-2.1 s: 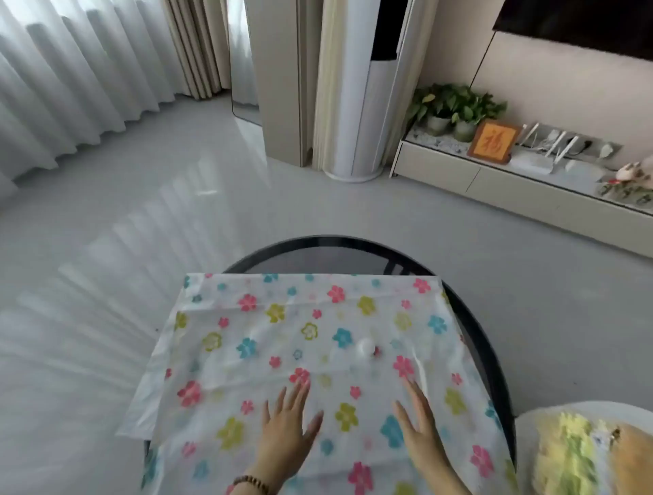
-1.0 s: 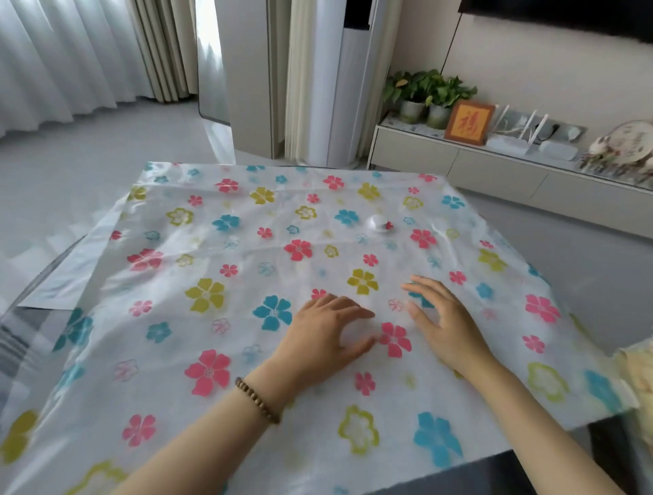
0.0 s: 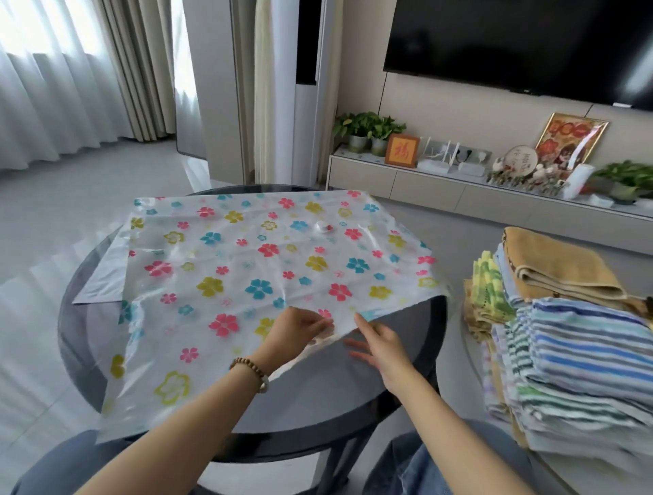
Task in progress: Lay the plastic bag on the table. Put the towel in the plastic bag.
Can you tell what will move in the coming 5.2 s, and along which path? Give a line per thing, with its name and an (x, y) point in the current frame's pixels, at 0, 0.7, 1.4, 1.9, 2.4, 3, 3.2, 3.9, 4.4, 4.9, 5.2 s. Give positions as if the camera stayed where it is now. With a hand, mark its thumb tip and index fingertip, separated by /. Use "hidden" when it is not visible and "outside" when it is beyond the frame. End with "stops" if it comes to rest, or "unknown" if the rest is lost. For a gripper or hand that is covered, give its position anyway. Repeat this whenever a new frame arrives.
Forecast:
floral plastic bag: (263, 281) (281, 273) (344, 280) (356, 275) (339, 274) (264, 276) (281, 303) (273, 318) (285, 297) (287, 286) (299, 286)
blue striped towel: (592, 347) (592, 347) (592, 347) (575, 347) (597, 325) (385, 292) (392, 343) (353, 308) (389, 257) (398, 258) (398, 258)
left hand: (329, 321)/(329, 333) (384, 215)/(384, 234) (476, 229)/(448, 253) (470, 238)/(454, 262) (440, 237)/(435, 246) (372, 202)/(380, 232) (346, 189)/(356, 230) (361, 202)/(361, 236) (348, 198)/(371, 219) (398, 227)/(415, 252) (408, 238)/(415, 265)
right hand: (351, 316)/(350, 323) (415, 244)/(405, 254) (584, 308)/(580, 296) (620, 338)/(630, 353) (648, 320)/(626, 308) (426, 279)/(411, 261) (414, 321)/(401, 309) (339, 357)/(328, 337) (352, 268)/(352, 256) (534, 322)/(516, 321) (558, 348)/(551, 325)

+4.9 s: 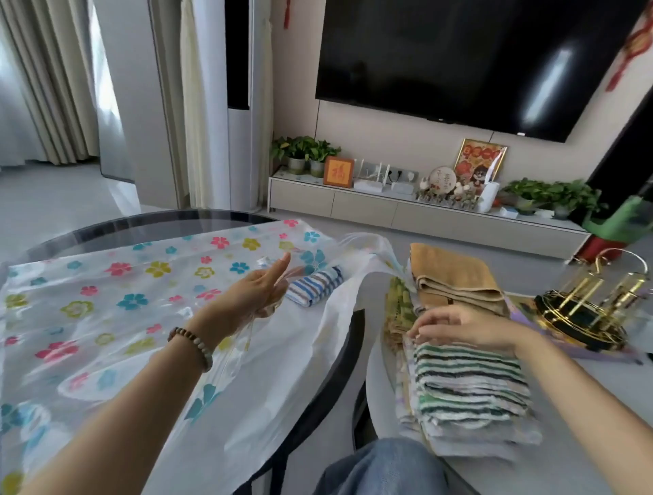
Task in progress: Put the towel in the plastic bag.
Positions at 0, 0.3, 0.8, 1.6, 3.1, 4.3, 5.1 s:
floral plastic bag: (179, 322) (198, 321) (214, 316) (159, 338) (206, 311) (170, 338) (135, 314)
green striped towel: (469, 380) (469, 380) (488, 383) (257, 305) (270, 251) stops
white towel with red, blue and brown stripes: (480, 431) (480, 431) (480, 431) (480, 431) (480, 431) (291, 347) (236, 297)
left hand: (290, 253)/(311, 276) (302, 262)/(316, 288) (297, 260)/(313, 280) (240, 217)/(254, 267) (308, 271)/(315, 285) (254, 252)/(256, 253) (212, 217)/(235, 221)
right hand: (419, 333)/(409, 334) (450, 354)/(449, 333) (448, 357)/(449, 344) (273, 283)/(296, 285) (441, 344)/(436, 338) (294, 292)/(292, 297) (228, 331)/(229, 310)

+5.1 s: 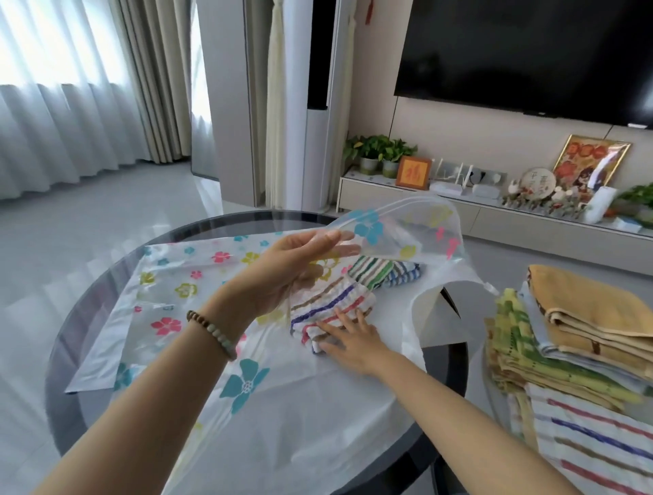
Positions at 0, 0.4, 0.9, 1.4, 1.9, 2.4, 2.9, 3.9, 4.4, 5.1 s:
floral plastic bag: (260, 332) (271, 320) (287, 325) (318, 342) (305, 322) (281, 341) (268, 336) (315, 323) (344, 325) (328, 350)
white towel with red, blue and brown stripes: (329, 308) (330, 291) (338, 277) (338, 277) (338, 277) (338, 277) (338, 277) (338, 277) (338, 277) hidden
white towel with red, blue and brown stripes: (597, 444) (597, 444) (597, 444) (626, 478) (645, 444) (349, 335) (346, 312) (397, 296) stops
beige lettered towel: hidden hidden hidden hidden (633, 476) (633, 476) (633, 476) (633, 476) (621, 480) (537, 406)
left hand: (340, 233)/(360, 237) (337, 229)/(356, 235) (404, 282)/(413, 287) (424, 304)/(431, 309) (400, 280)/(411, 279) (365, 237)/(380, 236) (343, 243)/(359, 245) (423, 276)/(440, 277) (424, 289)/(440, 292) (390, 263)/(407, 267)
right hand: (319, 343)/(317, 319) (308, 310)/(310, 292) (536, 397)/(521, 387) (569, 425)/(563, 400) (597, 387)/(575, 362) (362, 295)/(363, 295) (320, 364)/(313, 347) (530, 394)/(515, 383) (560, 440)/(561, 424) (514, 331)/(492, 328)

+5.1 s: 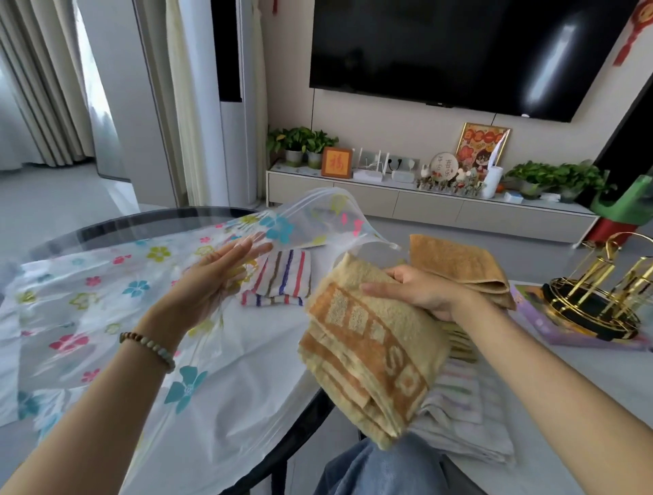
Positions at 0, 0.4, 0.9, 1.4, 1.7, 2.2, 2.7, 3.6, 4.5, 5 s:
floral plastic bag: (194, 332) (146, 319) (139, 322) (157, 328) (163, 304) (213, 339) (206, 334) (121, 325) (142, 317) (190, 286)
beige lettered towel: (372, 347) (251, 285) (252, 286) (273, 276) stops
white towel with pastel stripes: (461, 408) (461, 408) (461, 408) (461, 408) (461, 408) (450, 399) (454, 388) (200, 310) (216, 295) hidden
left hand: (252, 242)/(272, 245) (214, 207)/(235, 205) (200, 218)/(224, 215) (228, 231)/(251, 234) (255, 255)/(276, 256) (259, 263)/(279, 264) (260, 251)/(273, 249) (174, 217)/(194, 203) (203, 223)/(226, 211) (274, 223)/(285, 216)
right hand: (361, 288)/(354, 290) (271, 268)/(273, 272) (234, 331)/(229, 312) (244, 314)/(243, 291) (360, 317)/(350, 314) (426, 374)/(433, 357) (426, 359)/(429, 350) (220, 272)/(218, 290) (205, 339)/(203, 317) (433, 254)/(421, 246)

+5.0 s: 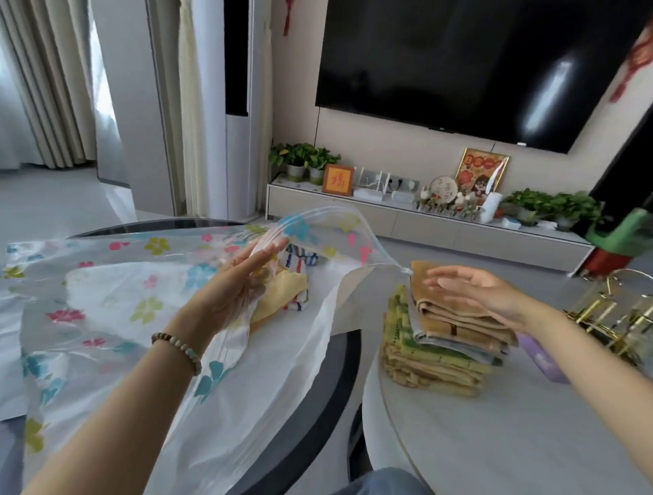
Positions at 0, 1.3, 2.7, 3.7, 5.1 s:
floral plastic bag: (184, 311) (235, 321) (135, 355) (213, 335) (152, 353)
tan towel: (459, 306) (482, 300) (267, 298) (283, 290) (283, 290)
light gray towel: (454, 345) (454, 345) (454, 345) (454, 345) (277, 366)
left hand: (277, 248)/(288, 240) (279, 245)/(293, 243) (208, 239)/(238, 241) (256, 250)/(278, 249) (221, 240)/(243, 227)
right hand: (440, 287)/(426, 277) (468, 279)/(464, 273) (241, 358)/(240, 338) (456, 291)/(458, 279) (274, 307)/(285, 307)

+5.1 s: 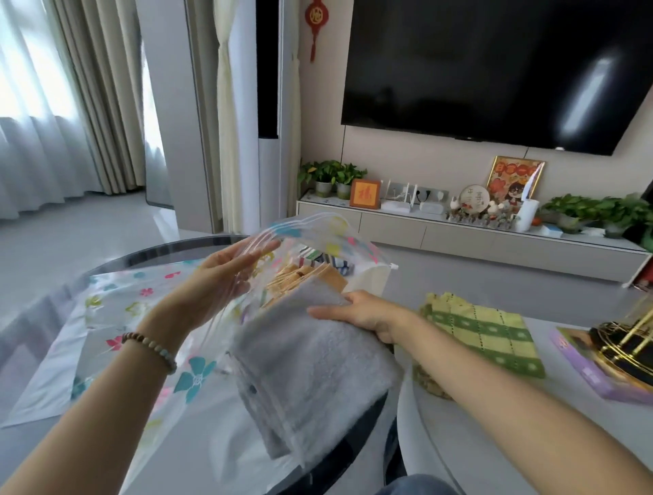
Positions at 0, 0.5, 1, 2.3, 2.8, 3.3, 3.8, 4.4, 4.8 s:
floral plastic bag: (204, 352) (193, 348) (221, 346) (248, 352) (200, 353) (180, 354) (174, 352) (187, 313) (213, 321)
light gray towel: (311, 367) (273, 315) (276, 310) stops
green and yellow checkered towel: (482, 332) (482, 332) (482, 332) (487, 316) (376, 352) (245, 373) (230, 372) (210, 336) (231, 348)
left hand: (261, 253)/(279, 241) (253, 253)/(271, 238) (288, 258)/(303, 254) (296, 267)/(311, 264) (262, 264)/(277, 249) (228, 312)/(205, 273) (222, 294)/(196, 303) (208, 250)/(209, 294) (254, 269)/(257, 272)
right hand: (307, 313)/(317, 315) (288, 309)/(299, 308) (420, 314)/(414, 306) (470, 299)/(498, 321) (385, 278)/(367, 295) (272, 315)/(267, 330) (240, 421)/(230, 380) (203, 352)/(204, 332) (335, 362)/(332, 347)

